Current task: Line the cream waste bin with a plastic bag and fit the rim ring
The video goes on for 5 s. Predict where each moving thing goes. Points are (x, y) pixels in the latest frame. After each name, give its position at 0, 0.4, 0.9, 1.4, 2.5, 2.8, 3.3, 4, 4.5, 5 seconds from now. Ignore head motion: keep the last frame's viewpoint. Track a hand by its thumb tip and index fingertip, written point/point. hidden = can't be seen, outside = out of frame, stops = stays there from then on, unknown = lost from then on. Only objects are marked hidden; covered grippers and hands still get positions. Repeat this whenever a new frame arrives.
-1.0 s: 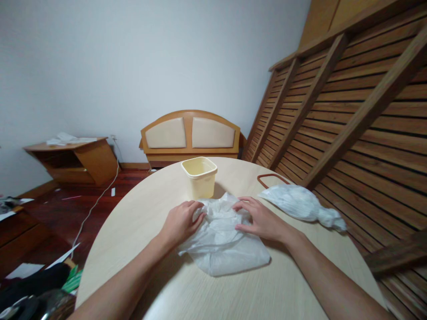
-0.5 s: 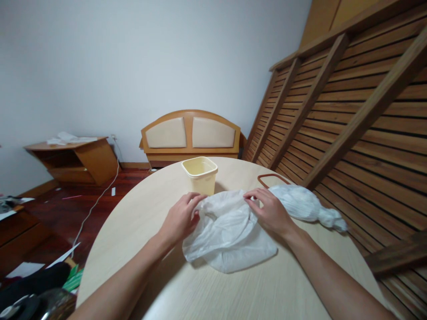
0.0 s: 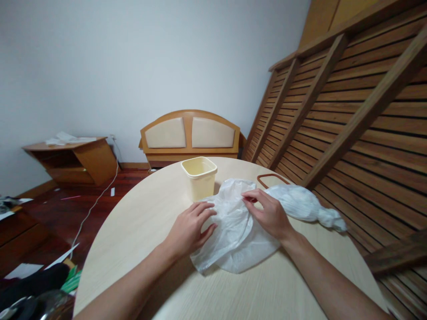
empty white plastic bag: (232, 229) (222, 239) (218, 235) (222, 234) (209, 243) (219, 245) (233, 231) (224, 233) (222, 233) (218, 223)
left hand: (214, 224)/(217, 216) (214, 223)/(212, 202) (198, 209)/(203, 206) (213, 230)/(227, 211) (187, 195)/(179, 196) (188, 196)/(184, 199) (209, 222)/(221, 205) (211, 226)/(219, 198) (200, 229)/(210, 197) (199, 219)/(205, 205)
right hand: (245, 200)/(241, 197) (228, 228)/(221, 208) (230, 226)/(229, 205) (232, 244)/(223, 224) (236, 210)/(232, 211) (236, 210)/(234, 203) (241, 208)/(240, 200) (231, 238)/(223, 222) (236, 226)/(231, 220) (258, 190)/(258, 192)

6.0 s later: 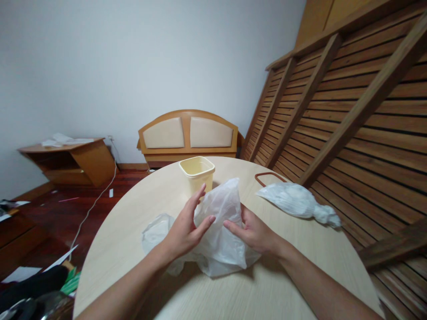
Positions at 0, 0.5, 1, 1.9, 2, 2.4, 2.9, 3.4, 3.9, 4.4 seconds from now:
empty white plastic bag: (217, 231) (197, 220) (191, 213) (215, 215) (216, 215) (216, 220) (226, 234) (230, 223) (231, 227) (232, 230)
left hand: (212, 216)/(205, 186) (186, 189)/(184, 192) (153, 183)/(152, 185) (217, 230)/(212, 194) (216, 234)/(212, 196) (208, 224)/(200, 190) (209, 235)/(208, 197) (203, 231)/(203, 197) (203, 226)/(211, 215) (200, 225)/(211, 218)
right hand: (223, 223)/(217, 202) (233, 237)/(224, 213) (241, 204)/(247, 207) (246, 198)/(244, 197) (247, 195)/(245, 200) (242, 207)/(241, 210) (235, 208)/(232, 208) (255, 196)/(251, 190) (246, 196)/(250, 200) (246, 197)/(244, 202)

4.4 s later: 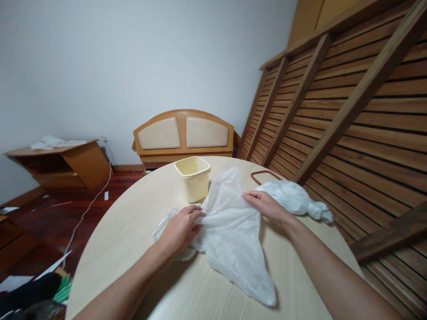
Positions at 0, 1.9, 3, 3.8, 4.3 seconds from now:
empty white plastic bag: (228, 229) (218, 210) (222, 234) (216, 226) (210, 223)
left hand: (196, 225)/(206, 218) (198, 226)/(193, 205) (196, 225)/(211, 217) (210, 240)/(219, 211) (201, 229)/(211, 219)
right hand: (240, 196)/(240, 201) (258, 206)/(257, 190) (228, 255)/(215, 202) (238, 224)/(220, 208) (235, 238)/(225, 207)

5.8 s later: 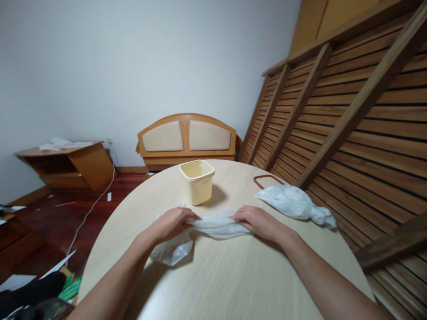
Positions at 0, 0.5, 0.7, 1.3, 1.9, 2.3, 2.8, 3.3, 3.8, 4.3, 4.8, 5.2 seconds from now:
empty white plastic bag: (204, 228) (189, 190) (180, 165) (173, 167) (185, 174) (186, 182) (193, 195) (198, 212) (199, 197) (199, 203) (200, 207) (197, 200)
cream waste bin: (197, 182) (197, 182) (197, 182) (201, 185) (212, 197) (214, 197) (215, 196) (219, 208) (216, 213) (215, 225) stops
left hand: (188, 225)/(201, 222) (173, 182)/(177, 176) (157, 158)/(156, 150) (163, 158)/(170, 150) (174, 166)/(186, 161) (174, 172)/(189, 167) (191, 179)/(202, 176) (204, 188)/(210, 185) (191, 179)/(199, 175) (183, 183)/(191, 183) (173, 173)/(178, 169) (163, 175)/(165, 172)
right hand: (237, 221)/(229, 224) (229, 188)/(218, 181) (222, 168)/(213, 157) (208, 181)/(201, 176) (220, 191)/(215, 189) (211, 192)/(217, 161) (216, 199)/(217, 190) (215, 197)/(215, 181) (223, 185)/(220, 186) (222, 187)/(217, 189) (216, 218)/(218, 207) (224, 217)/(224, 218)

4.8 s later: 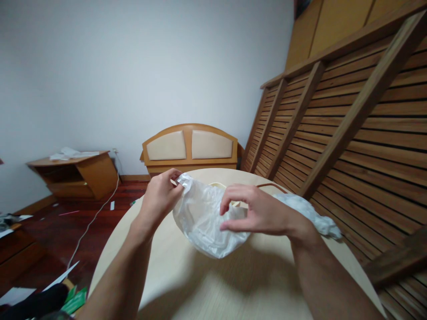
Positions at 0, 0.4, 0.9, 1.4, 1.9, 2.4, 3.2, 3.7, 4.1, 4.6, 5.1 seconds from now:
empty white plastic bag: (206, 217) (203, 210) (207, 210) (216, 204) (213, 206) (214, 208) (223, 212) (220, 210) stops
left hand: (180, 184)/(184, 180) (170, 186)/(172, 182) (176, 194)/(179, 182) (203, 191)/(202, 182) (187, 177)/(193, 177) (191, 182)/(193, 184) (208, 215)/(210, 208) (192, 198)/(195, 195) (209, 212)/(203, 193) (214, 230)/(213, 227) (204, 225)/(211, 224)
right hand: (221, 228)/(222, 217) (229, 227)/(228, 228) (229, 208)/(230, 207) (241, 170)/(240, 173) (242, 172)/(242, 172) (241, 174)/(237, 176) (248, 194)/(245, 186) (238, 190)/(232, 186) (233, 208)/(226, 198) (245, 217)/(242, 203) (258, 216)/(253, 218)

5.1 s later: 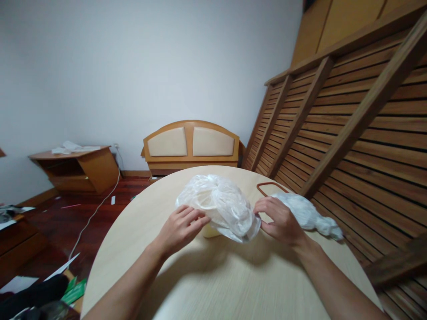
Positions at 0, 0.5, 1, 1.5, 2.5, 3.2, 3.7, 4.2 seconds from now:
empty white plastic bag: (219, 206) (217, 208) (214, 209) (212, 206) (214, 218) (214, 217) (211, 220) (205, 215)
left hand: (203, 221)/(210, 220) (231, 246)/(228, 236) (201, 241)/(215, 243) (190, 215)/(191, 223) (201, 212)/(191, 213) (200, 214)/(197, 218) (192, 210)/(189, 212) (180, 198)/(181, 200)
right hand: (258, 214)/(253, 216) (255, 225)/(249, 227) (247, 224)/(241, 223) (237, 238)/(230, 238) (237, 212)/(239, 194) (236, 202)/(233, 199) (242, 222)/(242, 225) (234, 228)/(226, 222)

